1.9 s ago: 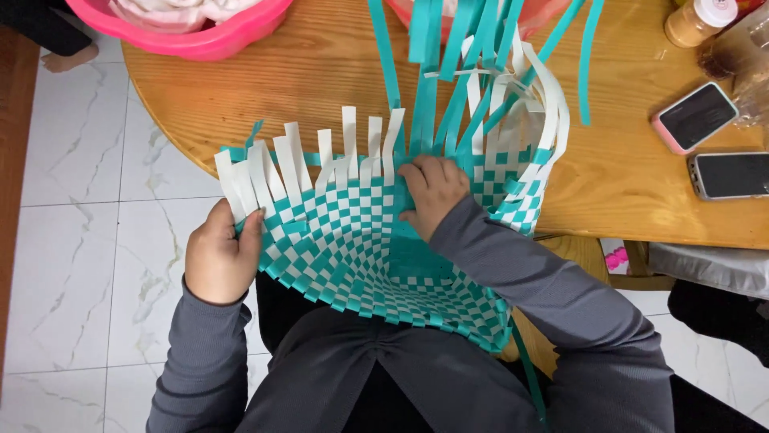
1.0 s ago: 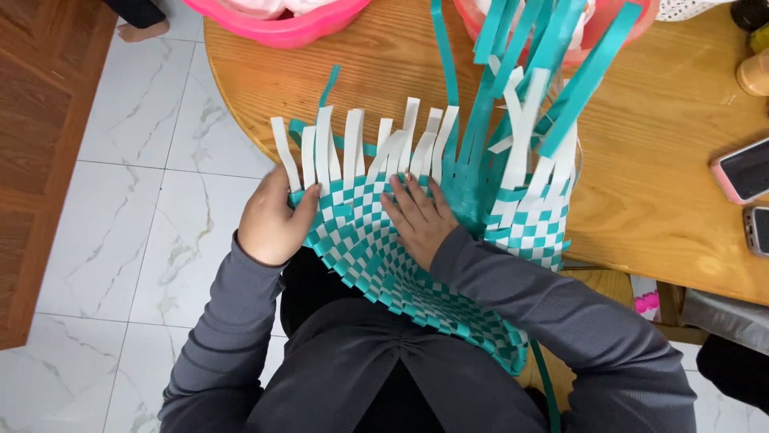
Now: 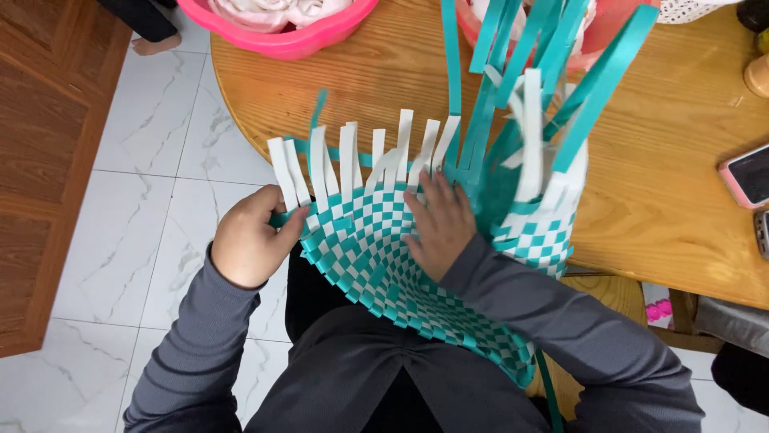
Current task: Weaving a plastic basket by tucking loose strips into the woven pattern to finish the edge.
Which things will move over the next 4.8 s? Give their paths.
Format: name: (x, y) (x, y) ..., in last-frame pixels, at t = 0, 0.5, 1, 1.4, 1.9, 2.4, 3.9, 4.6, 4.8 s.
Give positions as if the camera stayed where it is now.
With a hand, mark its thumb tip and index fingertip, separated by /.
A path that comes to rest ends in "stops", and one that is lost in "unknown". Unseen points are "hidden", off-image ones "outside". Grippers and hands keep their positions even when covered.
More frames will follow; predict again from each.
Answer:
left hand: (300, 213)/(280, 217) (312, 215)/(306, 214) (311, 209)/(308, 209) (311, 213)/(308, 213) stops
right hand: (401, 231)/(403, 192) (465, 164)/(463, 158) (437, 156)/(435, 142) (428, 169)/(424, 140) (433, 177)/(430, 147) (429, 186)/(424, 180) (416, 175)/(413, 175) (431, 160)/(424, 176) (418, 159)/(412, 174)

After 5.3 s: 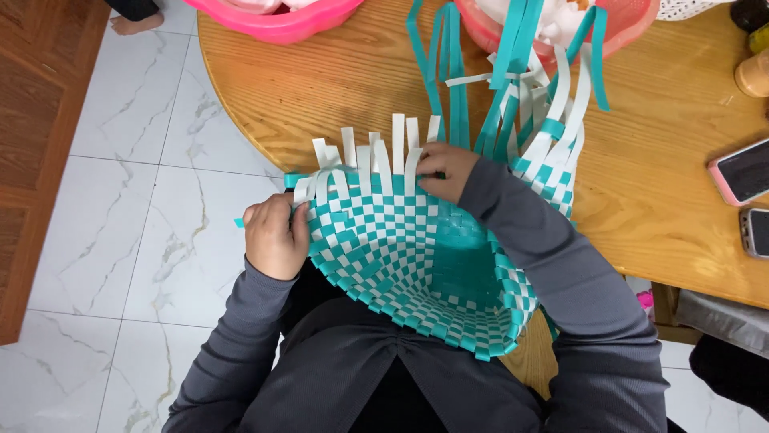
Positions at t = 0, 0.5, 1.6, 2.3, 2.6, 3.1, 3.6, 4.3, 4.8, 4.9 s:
right hand: (415, 178)/(408, 174) (405, 158)/(428, 182) (429, 148)/(432, 143) (429, 145)/(434, 157) (425, 150)/(430, 142) (420, 163)/(432, 166) (427, 142)/(431, 147) (449, 157)/(444, 152) (440, 172)/(439, 167) (437, 171)/(448, 167)

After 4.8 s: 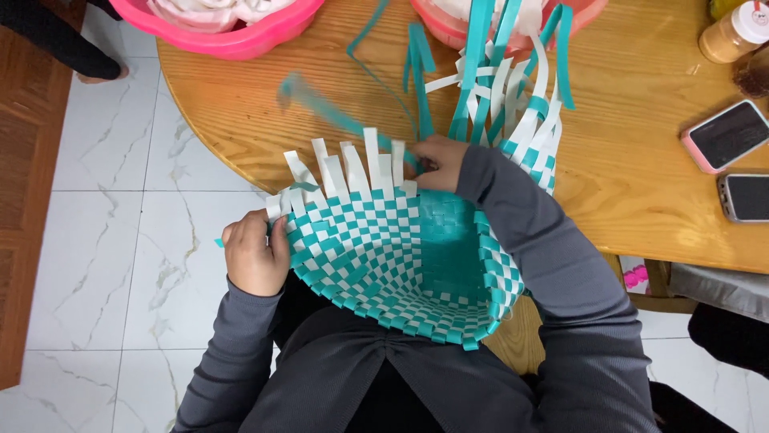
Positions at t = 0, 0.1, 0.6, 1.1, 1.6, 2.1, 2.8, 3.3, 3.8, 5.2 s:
right hand: (414, 173)/(413, 168) (411, 172)/(421, 168) (411, 183)/(403, 175) (396, 174)/(395, 146) (396, 169)/(407, 168) (400, 159)/(395, 157) (397, 159)/(398, 166) (404, 146)/(390, 148) (398, 166)/(392, 170) (388, 168)/(377, 165)

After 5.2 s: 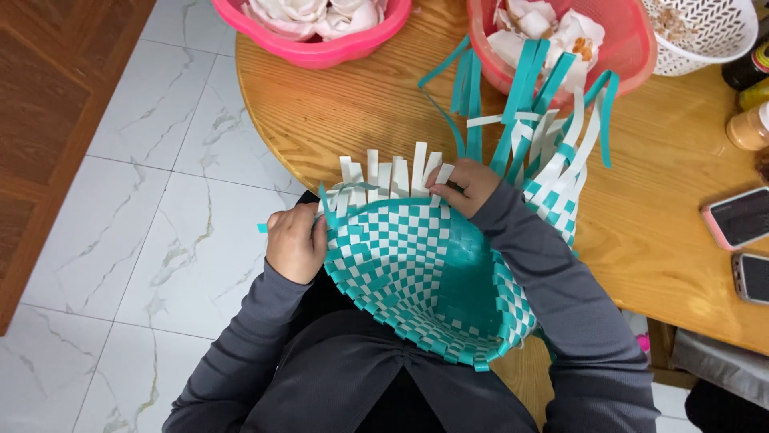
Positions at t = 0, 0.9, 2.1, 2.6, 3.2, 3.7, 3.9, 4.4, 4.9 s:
teal and white woven plastic basket: (439, 265) (436, 266) (442, 265) (443, 267) (449, 264) (479, 261) (490, 254) stops
left hand: (324, 217)/(320, 213) (322, 219)/(327, 207) (337, 205)/(341, 205) (325, 207)/(330, 210) (324, 207)/(328, 206) (327, 211)/(329, 207) (327, 211)/(328, 209) (327, 217)/(330, 210) (334, 214)/(336, 211)
right hand: (432, 187)/(421, 182) (407, 199)/(418, 200) (464, 161)/(466, 149) (434, 231)/(458, 185) (535, 203)/(543, 176) (691, 206)/(752, 201) (690, 201)/(748, 164) (719, 192)/(714, 204) (727, 235)/(736, 221)

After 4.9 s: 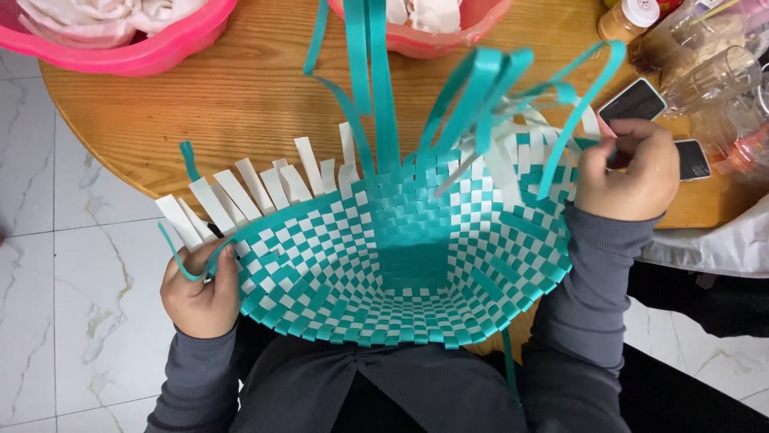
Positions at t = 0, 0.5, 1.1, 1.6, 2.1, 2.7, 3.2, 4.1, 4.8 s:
teal and white woven plastic basket: (406, 238) (407, 237) (377, 244) (393, 247) (385, 255) (402, 246) (372, 257) (357, 255) (356, 254)
left hand: (225, 248)/(226, 243) (229, 240)/(232, 229) (185, 256)/(183, 243) (219, 266)/(220, 254) (204, 276)/(203, 264) (261, 292)/(260, 271) (159, 302)/(163, 296) (185, 293)/(187, 282) (176, 294)/(172, 293)
right hand: (611, 149)/(615, 134) (606, 150)/(609, 142) (579, 154)/(578, 137) (576, 155)/(601, 162) (586, 181)/(600, 178) (559, 162)/(606, 109) (564, 170)/(587, 141) (516, 143)/(528, 169) (521, 151)/(519, 160)

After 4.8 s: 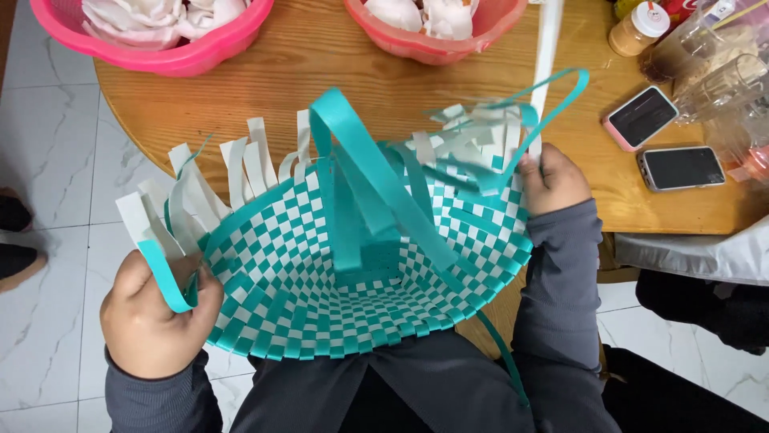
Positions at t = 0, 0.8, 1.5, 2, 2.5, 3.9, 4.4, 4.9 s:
left hand: (200, 274)/(197, 271) (202, 271)/(195, 285) (212, 265)/(209, 293) (211, 266)/(205, 298) (216, 272)/(213, 299) (217, 282)/(209, 300) (215, 285)/(207, 306) (211, 286)/(208, 310)
right hand: (528, 155)/(527, 165) (544, 163)/(570, 164) (392, 179)/(390, 149) (384, 184)/(390, 154) (352, 196)/(334, 153) (406, 185)/(418, 133) (458, 181)/(479, 141) (487, 187)/(493, 175)

